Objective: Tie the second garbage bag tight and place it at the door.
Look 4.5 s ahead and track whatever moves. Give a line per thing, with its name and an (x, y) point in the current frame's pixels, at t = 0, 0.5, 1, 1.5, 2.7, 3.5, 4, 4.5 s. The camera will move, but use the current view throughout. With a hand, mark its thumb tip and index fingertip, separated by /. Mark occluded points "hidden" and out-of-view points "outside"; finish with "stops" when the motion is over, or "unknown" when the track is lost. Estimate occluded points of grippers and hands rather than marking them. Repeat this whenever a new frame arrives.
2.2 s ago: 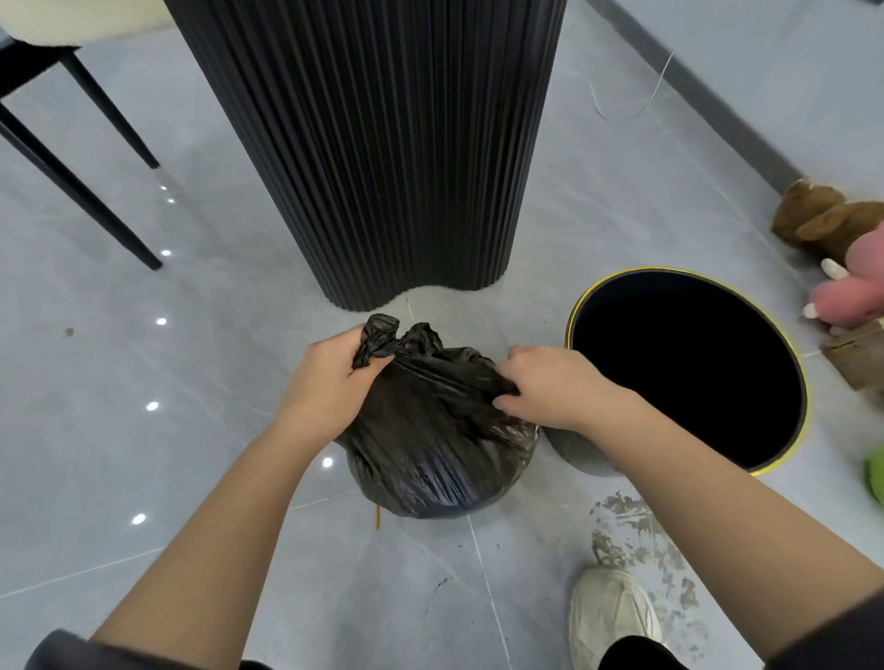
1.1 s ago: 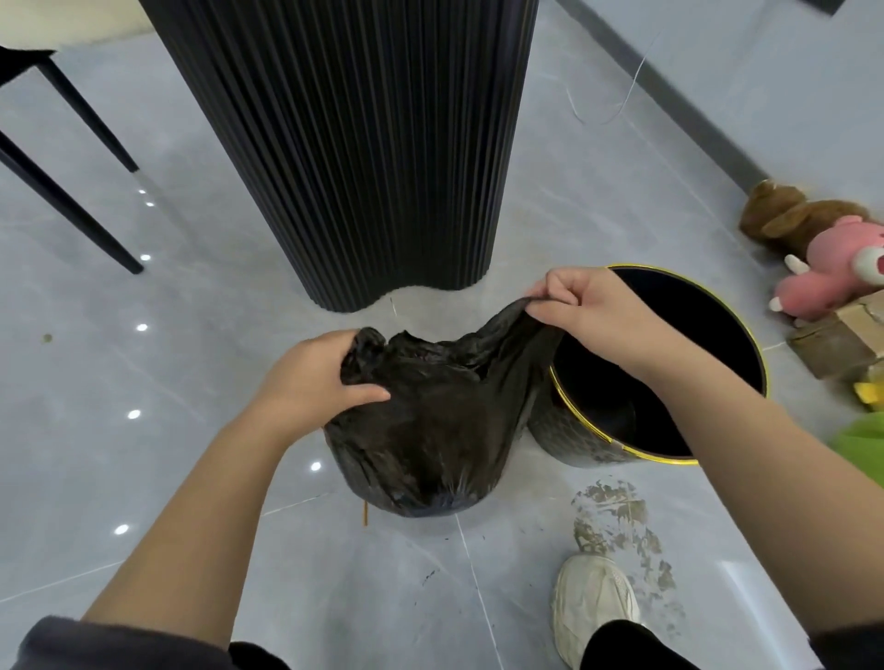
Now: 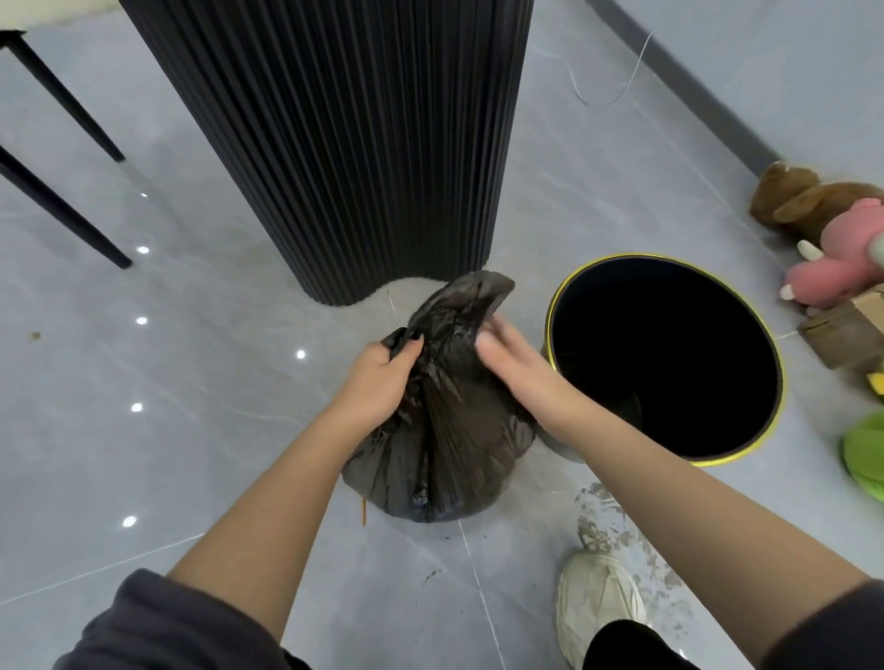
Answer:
filled black garbage bag: (439, 421) (436, 422) (430, 457) (434, 460) (434, 460) (436, 468) (437, 465) (433, 450)
left hand: (425, 330)/(436, 356) (434, 401)/(441, 364) (419, 351)/(422, 359) (416, 398)/(396, 320) (369, 351)/(387, 344) (440, 354)/(442, 350) (443, 383)/(459, 342) (390, 340)/(396, 329)
right hand: (467, 334)/(474, 313) (456, 335)/(433, 343) (419, 381)/(409, 394) (441, 371)/(426, 392) (442, 372)/(422, 377) (407, 419)/(398, 386) (406, 417)/(402, 377) (417, 394)/(439, 417)

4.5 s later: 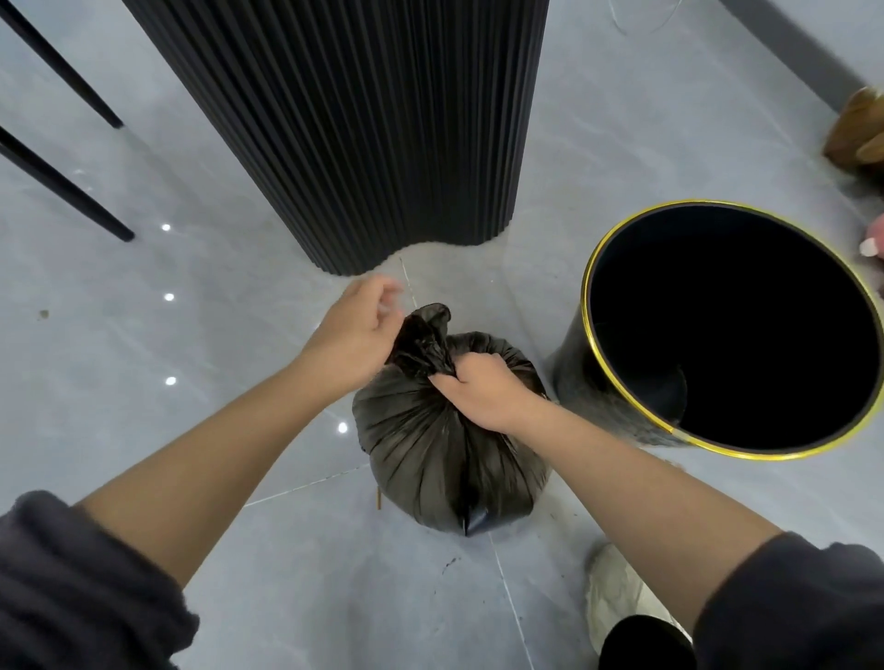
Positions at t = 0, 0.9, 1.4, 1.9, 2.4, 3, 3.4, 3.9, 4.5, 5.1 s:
filled black garbage bag: (450, 435) (449, 436) (452, 435) (450, 415) (449, 427) (447, 417) (449, 408) (446, 417) (438, 403) (443, 417)
left hand: (399, 312)/(405, 299) (404, 381)/(382, 405) (402, 383)/(409, 380) (420, 345)/(395, 383) (425, 340)/(402, 377) (422, 344)/(396, 377) (407, 346)/(378, 381) (409, 352)/(378, 382) (408, 363)/(377, 388) (405, 363)/(387, 387)
right hand: (432, 372)/(457, 398) (423, 385)/(422, 369) (425, 384)/(432, 377) (425, 380)/(444, 356) (420, 367)/(440, 351) (417, 372)/(446, 363) (418, 372)/(437, 363) (410, 389)/(440, 376) (412, 382)/(439, 369) (410, 378)/(435, 371)

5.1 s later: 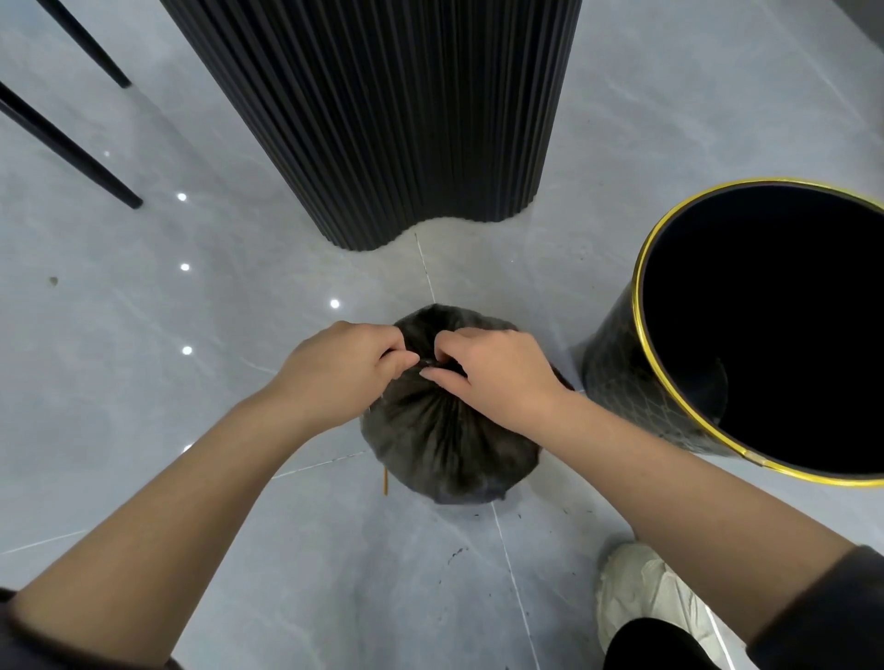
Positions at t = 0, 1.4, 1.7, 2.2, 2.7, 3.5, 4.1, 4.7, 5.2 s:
filled black garbage bag: (454, 407) (459, 412) (476, 417) (480, 392) (479, 384) (480, 401) (485, 411) stops
left hand: (416, 348)/(395, 373) (416, 343)/(398, 369) (416, 348)/(397, 375) (425, 382)/(405, 402) (476, 400)/(462, 408) (439, 338)/(450, 338) (468, 371)/(473, 364) (459, 382)/(461, 372) (475, 358)/(471, 361)
right hand: (420, 364)/(448, 357) (437, 370)/(461, 367) (448, 354)/(458, 355) (469, 345)/(491, 358) (472, 342)/(475, 349) (511, 388)/(492, 384) (496, 405)/(484, 402) (490, 404)/(475, 405) (489, 399)/(475, 399)

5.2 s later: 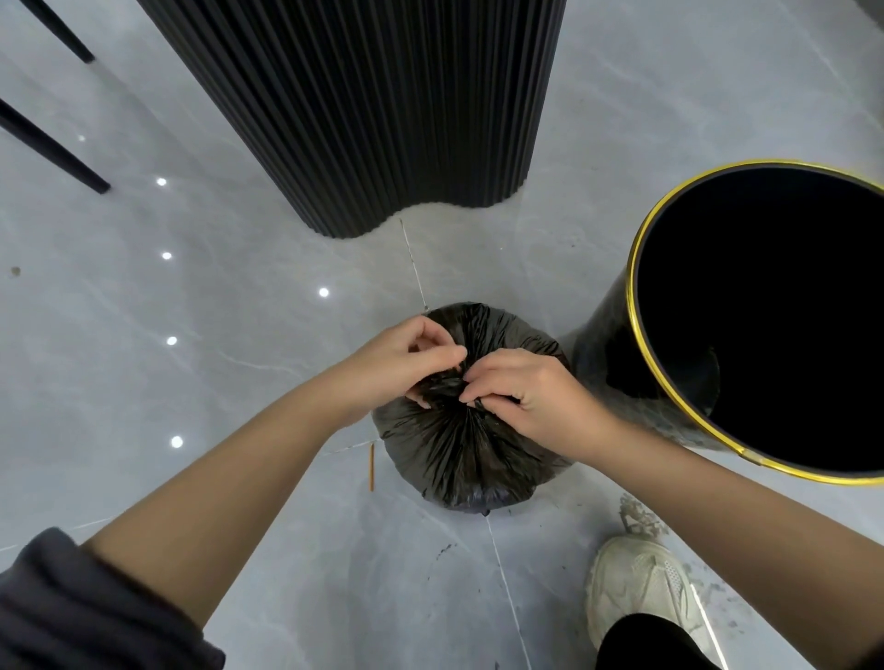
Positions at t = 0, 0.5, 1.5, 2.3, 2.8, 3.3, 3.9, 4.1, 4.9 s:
filled black garbage bag: (470, 407) (470, 410) (473, 401) (473, 388) (487, 389) (489, 382) (491, 379) (489, 378) (491, 368)
left hand: (461, 352)/(458, 355) (447, 390)/(456, 379) (464, 391)/(456, 391) (424, 360)/(441, 363) (462, 358)/(463, 354) (466, 339)/(448, 346) (472, 346)/(458, 351) (472, 349)/(470, 349) (485, 353)/(488, 349)
right hand: (476, 394)/(462, 394) (476, 393)/(458, 394) (475, 379)/(461, 369) (474, 368)/(462, 359) (482, 366)/(473, 358) (488, 355)/(474, 343) (486, 352)/(470, 343) (488, 354)/(470, 343) (498, 343)/(488, 325)

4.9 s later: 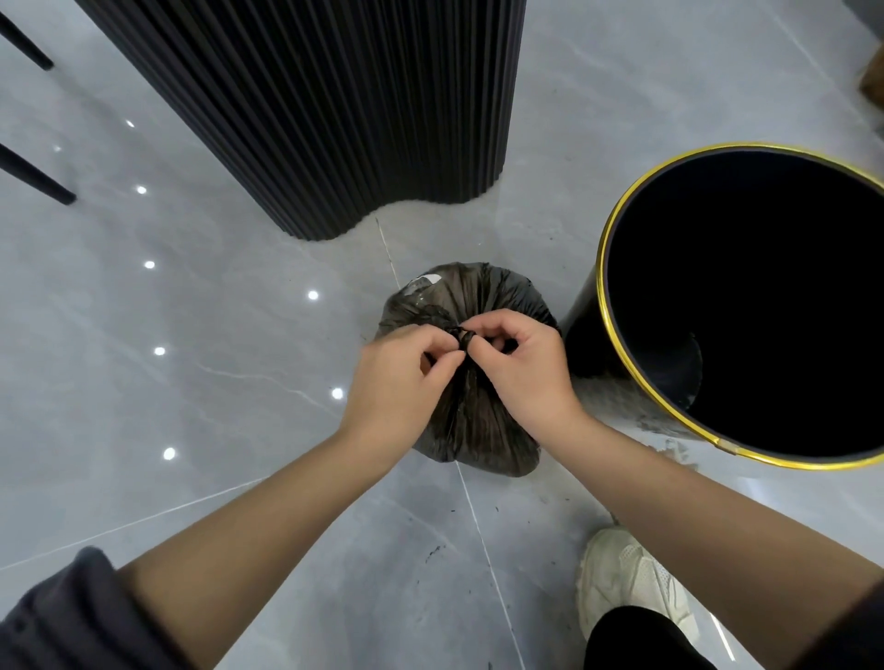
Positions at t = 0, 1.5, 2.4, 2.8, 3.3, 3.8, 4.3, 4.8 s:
filled black garbage bag: (466, 367) (462, 365) (454, 366) (377, 402) hidden hidden hidden hidden
left hand: (459, 352)/(462, 348) (446, 339)/(450, 341) (417, 348)/(405, 360) (276, 328)/(246, 342) unknown
right hand: (473, 341)/(461, 324) (472, 339)/(463, 340) (482, 349)/(488, 353) (440, 363)/(463, 371) unknown

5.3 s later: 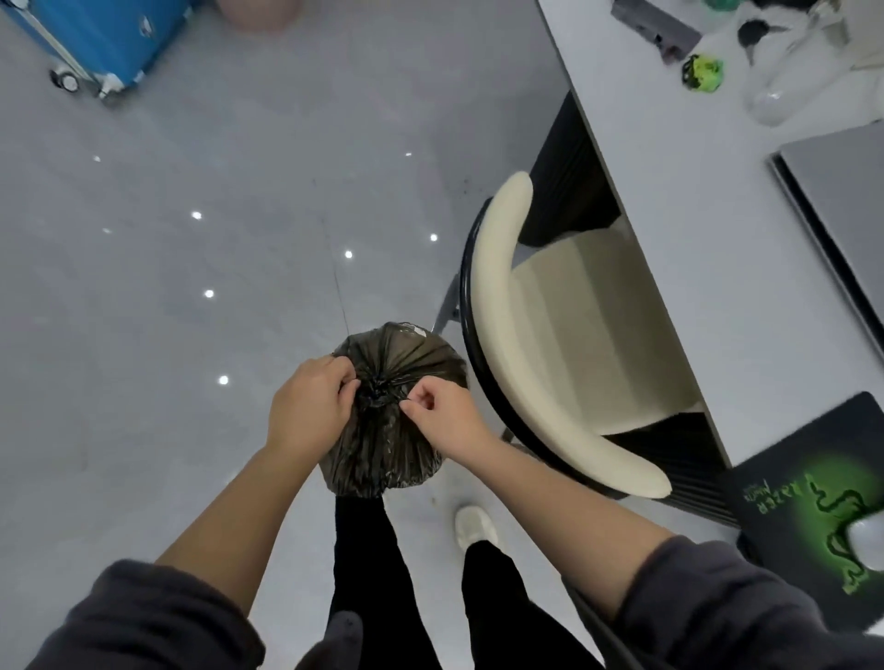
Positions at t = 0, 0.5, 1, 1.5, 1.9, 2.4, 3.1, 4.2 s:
filled black garbage bag: (389, 407) (322, 213) (347, 33) outside outside outside outside (697, 30)
left hand: (352, 379)/(347, 388) (295, 177)/(286, 184) (315, 5)/(307, 11) outside outside outside outside (705, 19)/(702, 23)
right hand: (403, 401)/(411, 410) (345, 206)/(348, 213) (363, 38)/(364, 28) outside outside outside outside (697, 40)/(698, 43)

